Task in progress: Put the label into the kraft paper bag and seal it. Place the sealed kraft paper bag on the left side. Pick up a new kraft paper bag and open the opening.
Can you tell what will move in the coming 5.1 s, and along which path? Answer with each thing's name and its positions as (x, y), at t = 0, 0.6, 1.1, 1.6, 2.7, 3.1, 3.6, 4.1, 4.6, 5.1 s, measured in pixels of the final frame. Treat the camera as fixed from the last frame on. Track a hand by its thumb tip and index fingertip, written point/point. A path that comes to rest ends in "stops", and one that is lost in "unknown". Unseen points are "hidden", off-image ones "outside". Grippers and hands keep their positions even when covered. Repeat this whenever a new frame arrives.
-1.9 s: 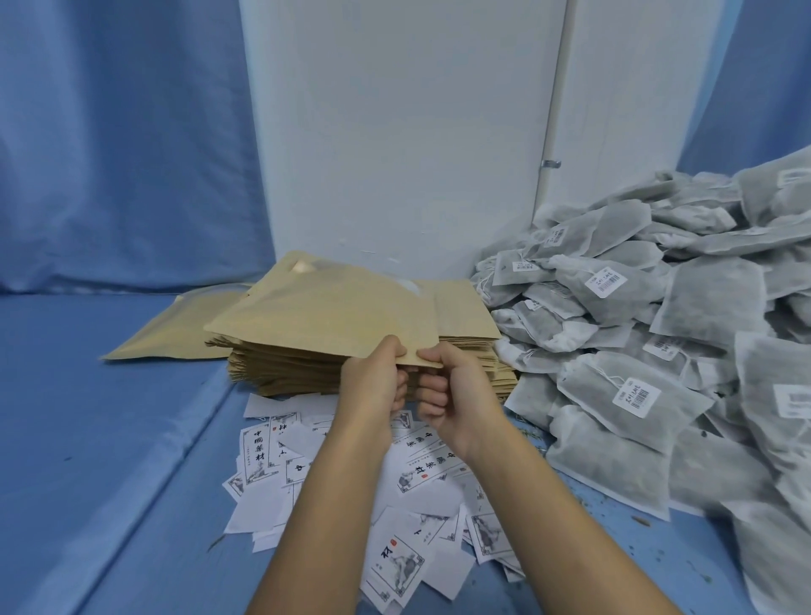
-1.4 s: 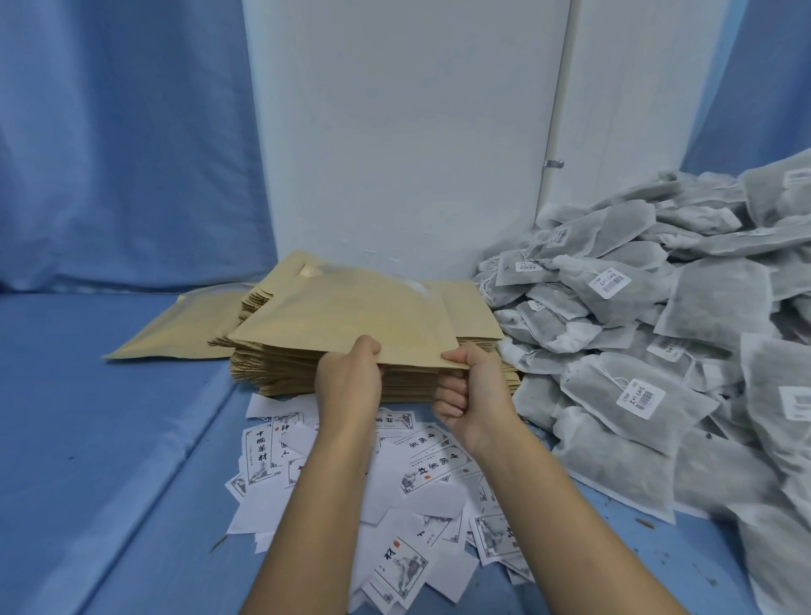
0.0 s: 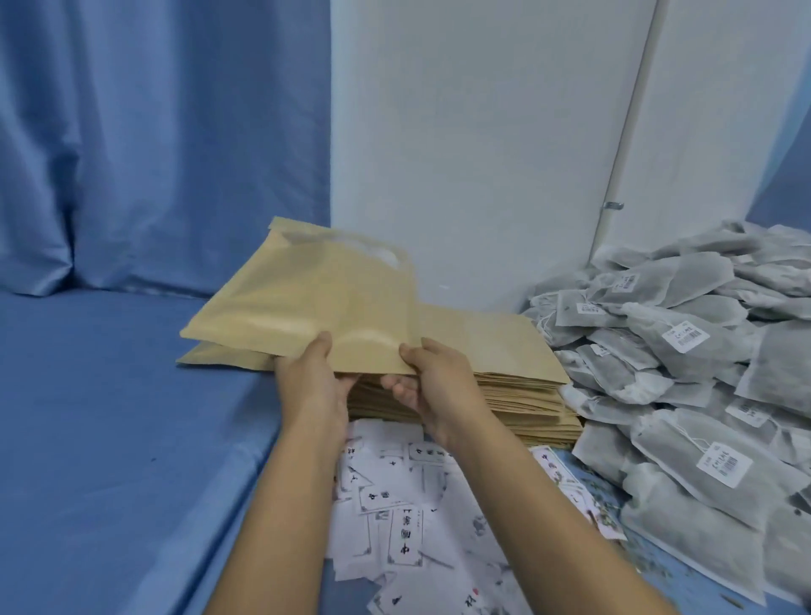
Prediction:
kraft paper bag: (317, 298) (234, 328) (212, 326) stops
kraft paper bag: (469, 340) (469, 340) (469, 340) (449, 336) (462, 346) (457, 342) (461, 340) (468, 343) (474, 351) (509, 334)
left hand: (330, 335)/(317, 315) (225, 353)/(224, 353) (232, 325)/(239, 317) (358, 390)/(369, 379) (487, 400)/(495, 382) (465, 397)/(489, 389) (489, 369)/(489, 370) (483, 362)/(482, 367) (419, 381)/(442, 335) (465, 368)/(470, 346)
right hand: (399, 350)/(390, 349) (256, 349)/(256, 333) (225, 333)/(212, 332) (441, 393)/(433, 384) (481, 416)/(492, 407) (484, 403)/(486, 399) (486, 393)/(494, 388) (493, 402)/(493, 392) (525, 383)/(508, 381) (471, 394)/(473, 361)

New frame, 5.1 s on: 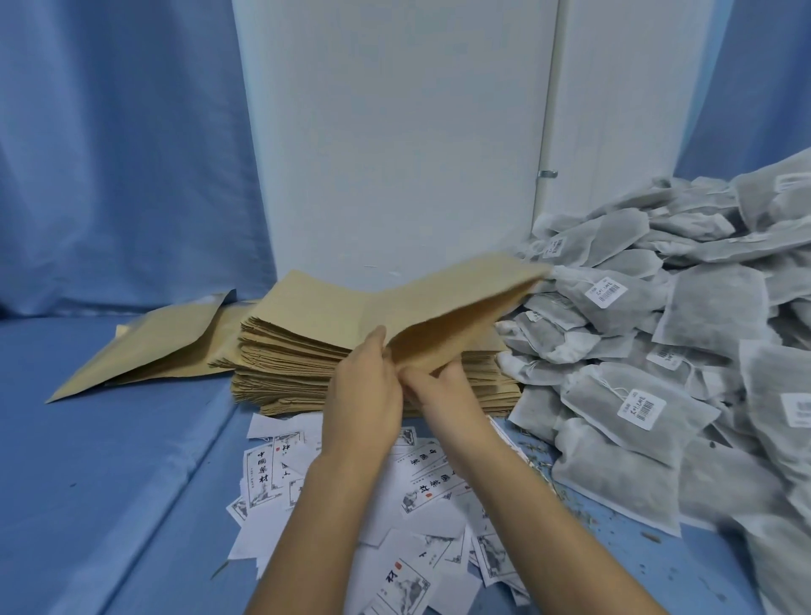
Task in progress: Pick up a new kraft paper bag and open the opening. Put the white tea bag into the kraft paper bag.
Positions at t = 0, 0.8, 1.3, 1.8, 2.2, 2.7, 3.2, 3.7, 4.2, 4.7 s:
kraft paper bag: (444, 311) (377, 327) (398, 343) (406, 339) (427, 334) (503, 314) (513, 327) (502, 326) (473, 318) (450, 331)
pair of white tea bags: (627, 435) (627, 435) (627, 435) (627, 435) (627, 435) (625, 434) (617, 439) (619, 471) (570, 406) (535, 379)
left hand: (386, 349)/(393, 326) (377, 361)/(375, 351) (343, 332)/(342, 311) (362, 332)/(358, 306) (366, 317)/(367, 327) (437, 306)/(416, 287) (444, 319)/(427, 304) (431, 319)/(422, 311) (390, 313)/(393, 312) (434, 334)/(421, 322)
right hand: (393, 373)/(394, 341) (443, 362)/(426, 317) (465, 357)/(463, 317) (473, 322)/(471, 309) (561, 328)/(535, 315) (609, 388)/(631, 366) (596, 392)/(606, 400) (598, 464)/(581, 415) (547, 378)/(574, 357) (535, 342)/(502, 347)

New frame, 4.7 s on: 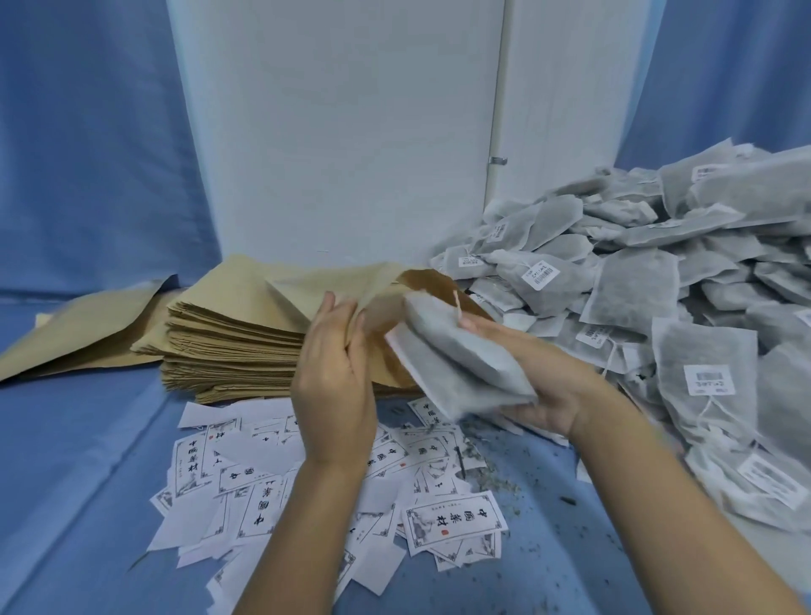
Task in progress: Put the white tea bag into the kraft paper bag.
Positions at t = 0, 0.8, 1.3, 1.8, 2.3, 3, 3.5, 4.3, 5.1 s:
kraft paper bag: (378, 311) (377, 311) (393, 313) stops
pair of white tea bags: (456, 355) (383, 321) (394, 303) stops
pair of white tea bags: (477, 390) (477, 390) (477, 390) (501, 398) (502, 394) (473, 414) (465, 417) (471, 427) (479, 373)
left hand: (360, 314)/(353, 303) (358, 309)/(356, 305) (358, 304)/(365, 295) (345, 303)/(355, 302) (349, 305)/(358, 304) (351, 303)/(364, 306) (350, 305)/(361, 306) (348, 305)/(358, 307) (367, 310)/(370, 304)
right hand: (459, 320)/(431, 326) (400, 295)/(397, 325) (433, 331)/(416, 344) (495, 406)/(500, 370) (511, 394)/(499, 364) (451, 385)/(437, 381) (494, 382)/(467, 363) (463, 418)/(475, 420) (478, 351)/(453, 333)

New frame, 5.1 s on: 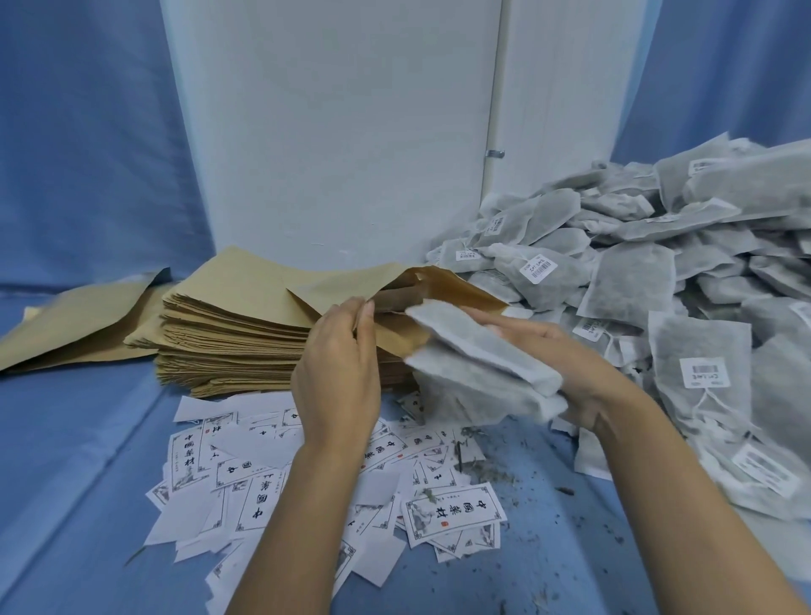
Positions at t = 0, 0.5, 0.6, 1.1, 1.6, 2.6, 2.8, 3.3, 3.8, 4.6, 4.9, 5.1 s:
kraft paper bag: (393, 304) (390, 302) (394, 300) (383, 303) (393, 297) (395, 306) (396, 308) (395, 308) (395, 303) (379, 292) stops
pair of white tea bags: (479, 365) (439, 321) (428, 322) (402, 313) hidden hidden hidden hidden hidden hidden hidden hidden
white tea bag: hidden (445, 396) (445, 396) (445, 396) (445, 396) (442, 402) (440, 409) (438, 389) (445, 350) (376, 307) (379, 311) (380, 300)
left hand: (366, 301)/(369, 296) (391, 307)/(384, 304) (403, 310)/(395, 311) (372, 303)/(376, 302) (373, 298)/(379, 296) (342, 316)/(352, 291) (336, 320)/(348, 294) (334, 322)/(348, 297) (343, 318)/(350, 295) (347, 309)/(357, 285) (348, 319)/(363, 296) (346, 308)/(347, 285)
right hand: (479, 343)/(453, 325) (453, 297)/(458, 316) (448, 298)/(447, 313) (414, 299)/(403, 312) (383, 301)/(372, 316) (454, 398)/(463, 375) (448, 403)/(459, 386) (446, 396)/(453, 368) (445, 330)/(429, 308) (401, 274)/(402, 300) (401, 290)/(392, 303) (412, 286)/(396, 297)

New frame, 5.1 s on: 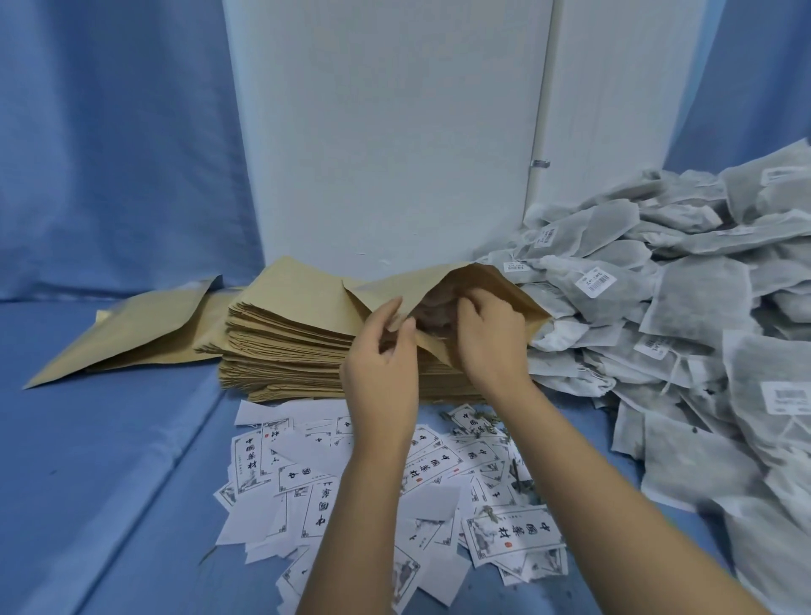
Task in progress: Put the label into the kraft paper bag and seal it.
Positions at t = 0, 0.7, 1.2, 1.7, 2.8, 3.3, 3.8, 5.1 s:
kraft paper bag: (441, 307) (442, 313) (444, 316) (441, 311) (460, 324) (455, 312) (455, 316) (460, 321)
white printed paper label: (430, 464) (422, 474) (424, 473) (442, 362) hidden hidden hidden hidden
left hand: (407, 320)/(408, 297) (392, 323)/(399, 306) (392, 323)/(400, 308) (392, 323)/(400, 309) (423, 342)/(434, 341) (407, 317)/(419, 320) (425, 356)/(421, 370) (437, 365)/(435, 375)
right hand: (468, 299)/(452, 310) (425, 467)/(428, 426) (429, 476)/(442, 439) (462, 362)/(455, 347) (468, 346)/(452, 350) (440, 348)/(435, 388) (418, 340)/(430, 380) (453, 355)/(469, 376)

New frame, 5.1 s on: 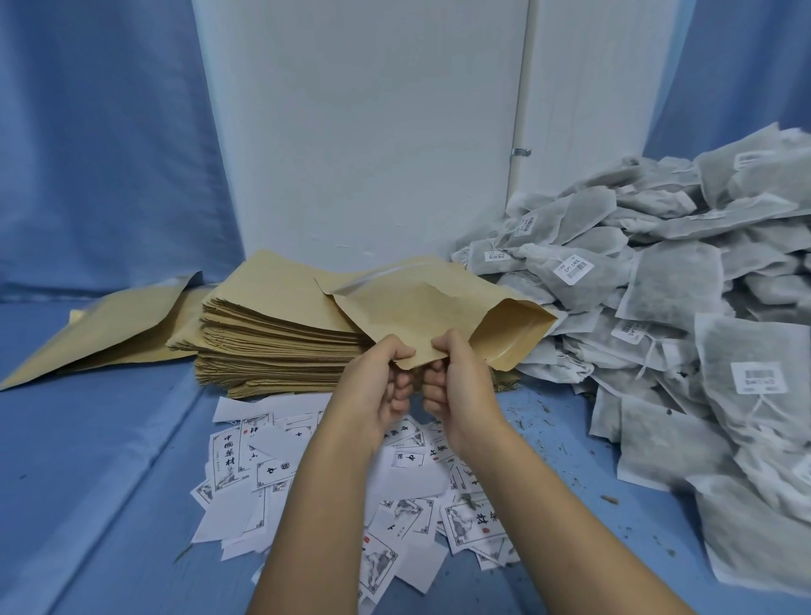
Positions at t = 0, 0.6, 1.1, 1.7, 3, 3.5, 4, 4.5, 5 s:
kraft paper bag: (437, 311) (439, 310) (438, 310) (437, 310) (428, 308) (424, 311) (417, 313) (390, 314) (380, 314)
left hand: (415, 355)/(412, 366) (406, 358)/(396, 363) (414, 356)/(410, 367) (416, 357)/(421, 372) (398, 340)/(396, 352) (416, 348)/(415, 357) (404, 347)/(401, 357) (407, 348)/(411, 362) (407, 348)/(401, 361)
right hand: (431, 345)/(446, 365) (442, 346)/(457, 363) (443, 342)/(447, 358) (417, 351)/(435, 370) (435, 344)/(437, 359) (442, 345)/(451, 359) (449, 346)/(457, 359) (436, 347)/(445, 363) (434, 354)/(449, 366)

